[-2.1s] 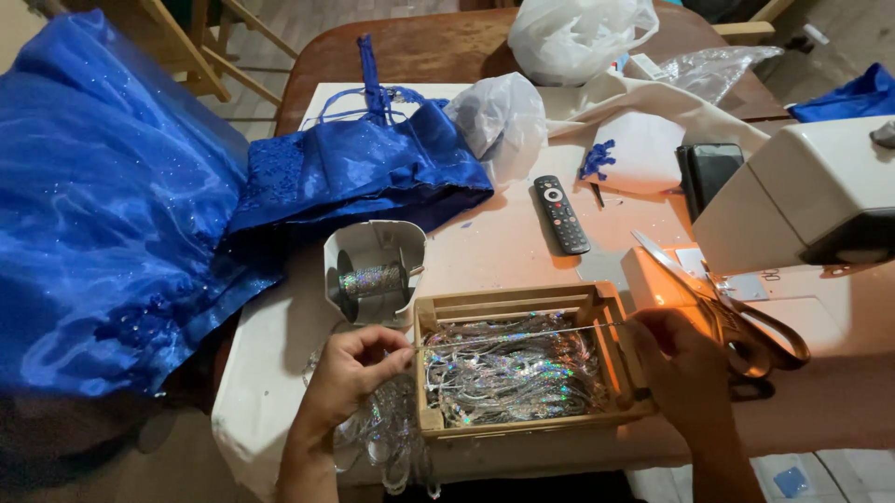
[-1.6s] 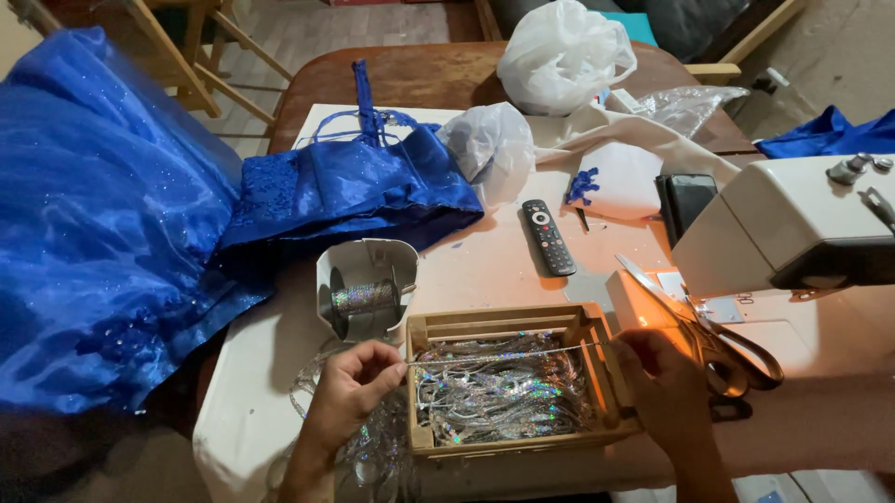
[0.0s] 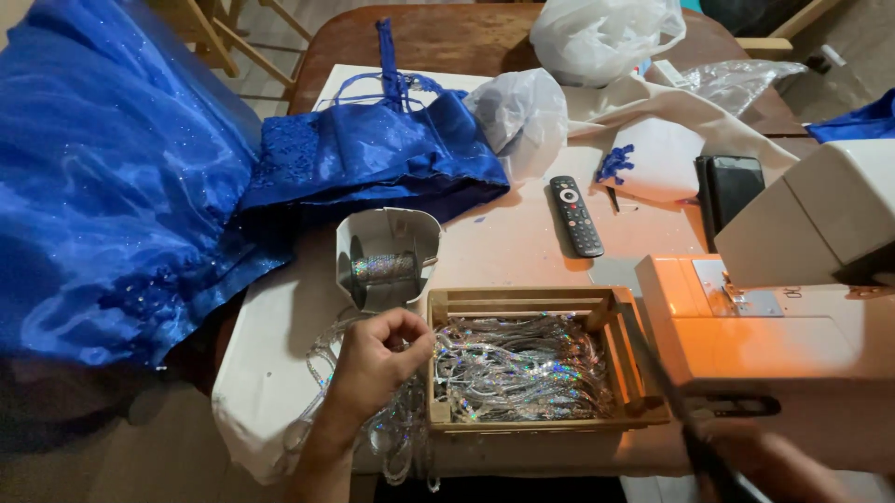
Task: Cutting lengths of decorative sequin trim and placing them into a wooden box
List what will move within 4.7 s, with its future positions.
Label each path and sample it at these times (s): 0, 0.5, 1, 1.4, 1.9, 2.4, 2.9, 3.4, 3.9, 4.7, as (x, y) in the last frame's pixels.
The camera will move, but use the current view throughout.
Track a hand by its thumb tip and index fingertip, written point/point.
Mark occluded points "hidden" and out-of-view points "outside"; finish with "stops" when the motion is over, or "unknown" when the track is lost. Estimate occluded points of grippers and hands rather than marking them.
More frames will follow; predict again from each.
large black-handled scissors: (688, 426) (499, 434) (491, 414) (486, 404) (519, 373) (508, 334) (604, 289) (665, 282) (661, 278) (524, 411)
long silver sequin trim strand: (434, 340) (446, 347) (450, 344) (451, 348) (449, 354) (486, 360) (505, 336) (523, 320) (519, 319) (458, 328)
left hand: (434, 340)/(432, 344) (447, 344)/(445, 348) (449, 341)/(447, 344) (450, 343)/(449, 346) (447, 349)/(450, 350) (482, 370)/(485, 375) (461, 345)/(464, 341) (428, 334)/(432, 328) (418, 330)/(422, 333) (459, 328)/(458, 335)
right hand: (728, 477)/(703, 435) (545, 468)/(492, 477) (495, 431)/(463, 452) (490, 430)/(483, 467) (516, 443)/(493, 392) (497, 375)/(519, 322) (589, 319)/(611, 285) (651, 312)/(678, 283) (644, 321)/(671, 279) (536, 427)/(527, 462)

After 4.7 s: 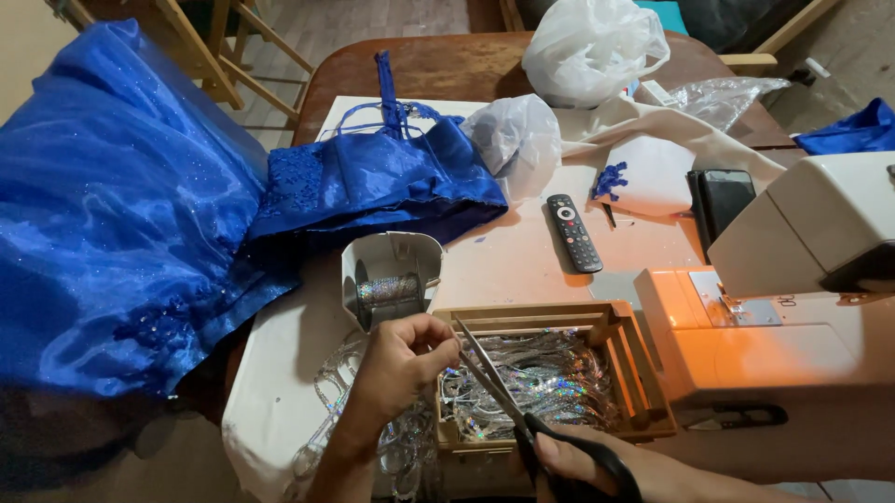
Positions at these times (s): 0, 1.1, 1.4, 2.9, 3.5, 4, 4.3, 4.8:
large black-handled scissors: (526, 425) (528, 343) (535, 333) (649, 300) (536, 429) (506, 407) (506, 408) (539, 351)
long silver sequin trim strand: (459, 345) (492, 372) (495, 366) (526, 339) (458, 344) (464, 352) (462, 352) (488, 373)
left hand: (459, 345)/(459, 352) (485, 376)/(490, 378) (485, 372)/(485, 377) (429, 345)/(428, 348) (459, 345)/(456, 348) (464, 347)/(463, 355) (462, 347)/(462, 354) (487, 380)/(483, 382)
right hand: (537, 440)/(529, 475) (503, 387)/(522, 331) (527, 373)/(536, 318) (650, 333)/(661, 293) (557, 452)/(525, 459) (503, 430)/(504, 458) (502, 434)/(519, 460) (508, 403)/(526, 346)

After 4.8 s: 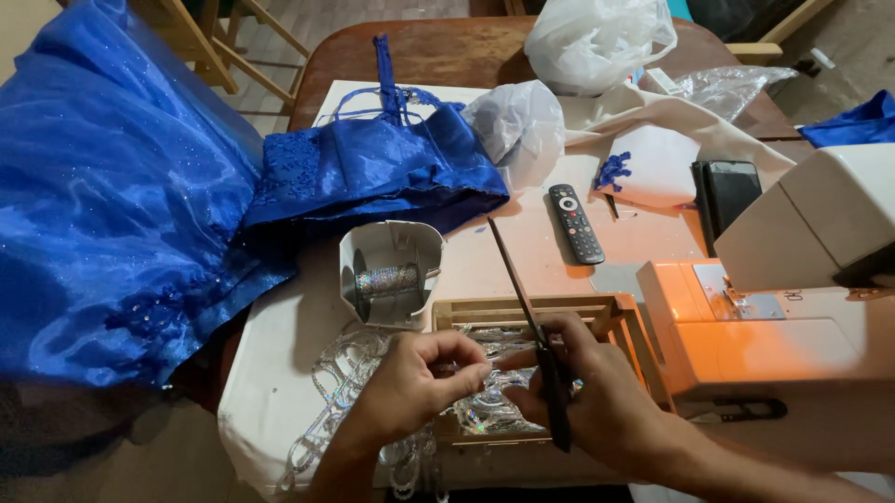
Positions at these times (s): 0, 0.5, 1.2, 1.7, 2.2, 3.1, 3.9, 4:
large black-handled scissors: (543, 345) (529, 331) (669, 285) (665, 285) (605, 368) (508, 399) (529, 376) (550, 355)
long silver sequin trim strand: (491, 366) (497, 367) (533, 328) (531, 324) (438, 329) (462, 341) (462, 350) (477, 361)
left hand: (489, 373)/(485, 376) (492, 371)/(495, 373) (432, 337)/(431, 339) (428, 335)/(429, 338) (436, 329)/(437, 335) (464, 337)/(463, 345) (463, 346)/(462, 358) (477, 362)/(477, 367)
right hand: (510, 397)/(530, 340) (513, 376)/(523, 325) (651, 327)/(668, 293) (668, 333)/(667, 295) (641, 435)/(585, 398) (511, 417)/(503, 456) (517, 467)/(519, 416) (518, 411)/(532, 350)

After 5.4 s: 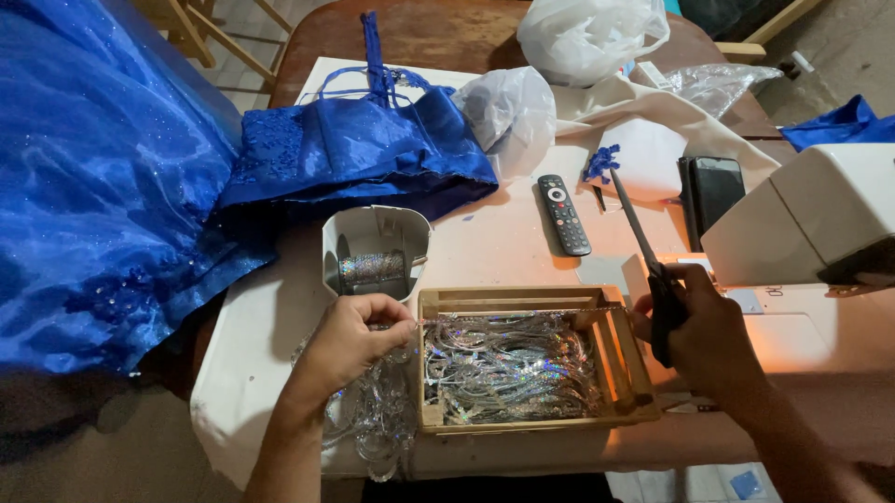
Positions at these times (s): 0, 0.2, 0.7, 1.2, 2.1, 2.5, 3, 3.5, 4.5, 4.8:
large black-handled scissors: (657, 277) (657, 276) (531, 429) (491, 388) (522, 311) (522, 310) (665, 269) (662, 267) (495, 394) (493, 390)
long silver sequin trim strand: (517, 316) (506, 317) (441, 328) (450, 335) (483, 355) (490, 354) (513, 313) (512, 310) (448, 332) (446, 334)
left hand: (413, 326)/(412, 330) (413, 326)/(412, 332) (440, 325)/(436, 332) (450, 337)/(450, 340) (476, 361)/(479, 363) (479, 362)/(480, 363) (412, 321)/(414, 326) (409, 319)/(407, 323) (446, 332)/(445, 337) (446, 332)/(445, 337)
right hand: (635, 318)/(658, 285) (639, 320)/(660, 283) (565, 449)/(533, 486) (492, 401)/(485, 440) (487, 363)/(512, 312) (513, 361)/(516, 319) (630, 313)/(658, 274) (631, 313)/(657, 275) (511, 397)/(486, 451) (500, 407)/(488, 448)

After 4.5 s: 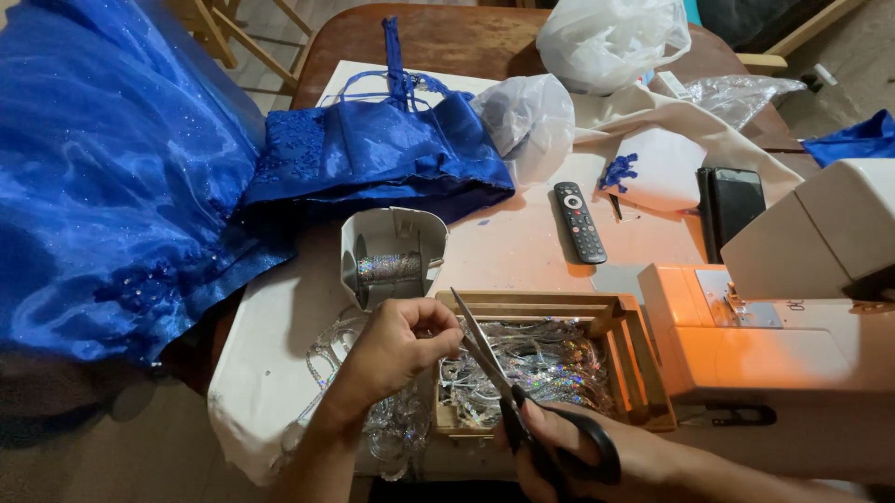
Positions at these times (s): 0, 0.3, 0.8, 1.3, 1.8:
large black-handled scissors: (509, 400) (507, 396) (540, 358) (539, 324) (679, 279)
long silver sequin trim strand: (463, 335) (461, 337) (466, 345) (498, 362) (530, 316)
left hand: (461, 336)/(460, 340) (461, 336)/(460, 340) (469, 350)/(464, 353) (486, 370)/(487, 373) (434, 322)/(434, 327)
right hand: (526, 403)/(499, 456) (514, 413)/(501, 453) (517, 441)/(521, 393) (516, 372)/(535, 324) (642, 323)/(674, 286)

